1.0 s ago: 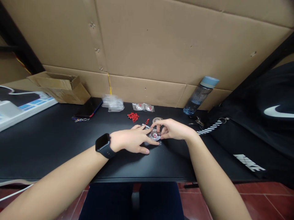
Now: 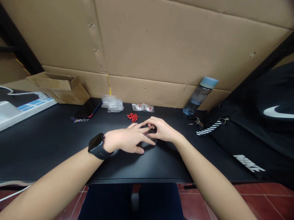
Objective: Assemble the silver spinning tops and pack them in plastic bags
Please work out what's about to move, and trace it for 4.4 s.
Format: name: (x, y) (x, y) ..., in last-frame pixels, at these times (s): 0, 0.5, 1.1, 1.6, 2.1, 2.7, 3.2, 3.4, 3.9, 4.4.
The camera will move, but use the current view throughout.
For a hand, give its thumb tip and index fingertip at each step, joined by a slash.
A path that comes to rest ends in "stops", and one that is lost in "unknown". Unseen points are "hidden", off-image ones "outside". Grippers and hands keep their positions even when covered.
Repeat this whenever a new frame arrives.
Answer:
silver spinning top with red stem: (152, 134) (151, 134) (148, 123) (150, 122) (151, 126) (150, 124) (156, 113) (174, 106) (163, 112) (160, 110)
small clear plastic bag: (153, 138) (154, 135) (148, 121) (148, 122) (150, 127) (149, 124) (153, 114) (172, 106) (162, 112) (160, 110)
left hand: (142, 152)/(156, 145) (151, 139)/(153, 130) (148, 121)/(149, 116) (146, 124)/(146, 112) (148, 129)/(148, 127) (146, 123)/(150, 118) (145, 125)/(148, 112) (141, 126)/(144, 122) (136, 121)/(139, 119) (137, 121)/(137, 118)
right hand: (149, 135)/(144, 126) (160, 132)/(151, 121) (155, 121)/(153, 116) (154, 125)/(156, 128) (154, 130)/(149, 125) (150, 129)/(148, 121) (158, 117)/(156, 111) (175, 108)/(174, 102) (166, 112)/(165, 112) unknown

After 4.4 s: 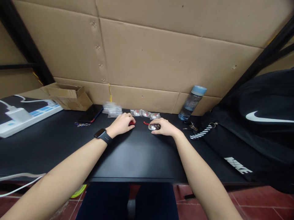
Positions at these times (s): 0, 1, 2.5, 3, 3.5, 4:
silver metal disc: (153, 125) (154, 120) (143, 120) (144, 120) (144, 121) (144, 123)
red plastic peg: (146, 123) (144, 123) (141, 119) stops
left hand: (135, 126)/(135, 123) (144, 124)/(143, 124) (143, 121)/(145, 122) (144, 121)/(145, 121) (144, 122)/(145, 124) (143, 123)/(145, 124)

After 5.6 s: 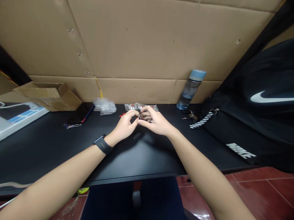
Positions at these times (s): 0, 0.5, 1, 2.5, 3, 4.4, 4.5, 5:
silver metal disc: (140, 116) (141, 117) (138, 121) (140, 130) stops
red plastic peg: hidden (136, 116) (140, 119) (139, 129) stops
silver metal disc: hidden hidden hidden (149, 116) (138, 115) stops
red plastic peg: hidden hidden hidden (134, 122) (136, 115) stops
left hand: (140, 119)/(141, 119) (139, 116)/(139, 116) (143, 121)/(145, 116) (133, 119)/(135, 122) (139, 117)/(139, 117) stops
right hand: (139, 122)/(141, 114) (142, 113)/(142, 119) (143, 117)/(143, 121) (148, 121)/(146, 116) (139, 122)/(138, 111) (138, 124)/(137, 112) (138, 124)/(137, 113) (138, 121)/(142, 114)

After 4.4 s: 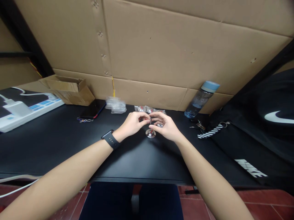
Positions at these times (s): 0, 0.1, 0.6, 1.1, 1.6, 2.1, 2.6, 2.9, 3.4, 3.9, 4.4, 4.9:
silver metal disc: (151, 133) (151, 133) (151, 133) (151, 133) (151, 133) (151, 133) (151, 133) (151, 133) (150, 135) (150, 134) (153, 119) (152, 120)
red plastic peg: (151, 131) (151, 131) (151, 131) (151, 131) (151, 131) (151, 131) (151, 131) (151, 131) (152, 131) (153, 131) (156, 119) hidden
silver metal disc: (150, 120) (150, 120) (151, 118) (152, 123) (152, 122) (153, 123) (153, 121) (152, 127) (148, 125) (147, 120) (151, 119) (150, 120)
red plastic peg: (147, 119) (148, 118) (149, 119) (150, 122) (150, 120) (149, 121) (151, 122) (152, 123) (147, 124) (144, 118) (148, 119) (147, 117)
right hand: (150, 127)/(150, 116) (150, 127)/(150, 116) (150, 124)/(153, 118) (153, 116)/(153, 122) (152, 119)/(153, 121) (152, 122)/(153, 127) (152, 120)/(152, 124) (153, 121)/(153, 125) (151, 142)/(150, 137) (152, 133)/(151, 134) (155, 118)/(155, 120) (153, 119)/(152, 115)

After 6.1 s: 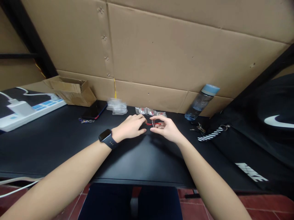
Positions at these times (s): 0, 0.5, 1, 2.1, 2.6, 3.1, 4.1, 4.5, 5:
silver metal disc: (153, 123) (156, 131) stops
red plastic peg: (158, 125) (157, 130) stops
silver metal disc: (153, 123) (155, 133) stops
left hand: (146, 130)/(147, 125) (140, 131)/(145, 127) (124, 116)/(126, 112) (126, 113)/(126, 114) (124, 113)/(125, 112) (125, 113)/(126, 113) (125, 113)/(127, 111) (125, 112)/(127, 111) (127, 111)/(130, 110)
right hand: (151, 130)/(150, 120) (153, 140)/(151, 126) (154, 141)/(151, 130) stops

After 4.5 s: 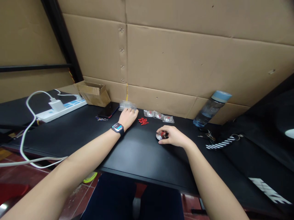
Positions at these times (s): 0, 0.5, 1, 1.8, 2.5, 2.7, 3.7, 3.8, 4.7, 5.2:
silver metal disc: (161, 136) (160, 135) (163, 134) (172, 136) (166, 137) (165, 138) (157, 130) (157, 131) (157, 131) (158, 127)
red plastic peg: (163, 133) (163, 133) (165, 132) (173, 136) (168, 136) (168, 137) hidden hidden (158, 131) (160, 127)
silver metal disc: (160, 137) (160, 136) (162, 135) (171, 137) (165, 138) (164, 138) (157, 131) (157, 132) (157, 132) (158, 128)
small clear plastic bag: hidden (134, 106) (150, 119) (159, 131) (158, 130) (158, 131) (157, 135) (158, 136) (157, 131) (157, 128)
left hand: (134, 114)/(136, 112) (136, 113)/(139, 112) (150, 125)/(152, 125) (159, 146)/(164, 141) (159, 148)/(164, 144) (158, 149)/(165, 145) (150, 137)/(156, 133) (153, 136)/(156, 131) (154, 135)/(155, 131) (153, 124)/(152, 126)
right hand: (159, 143)/(157, 134) (159, 143)/(157, 134) (162, 141)/(159, 132) (171, 145)/(169, 135) (167, 144)/(165, 139) (166, 144)/(163, 139) (163, 132)/(162, 129) (165, 135)/(163, 130) (160, 136)/(157, 130) (161, 130)/(160, 123)

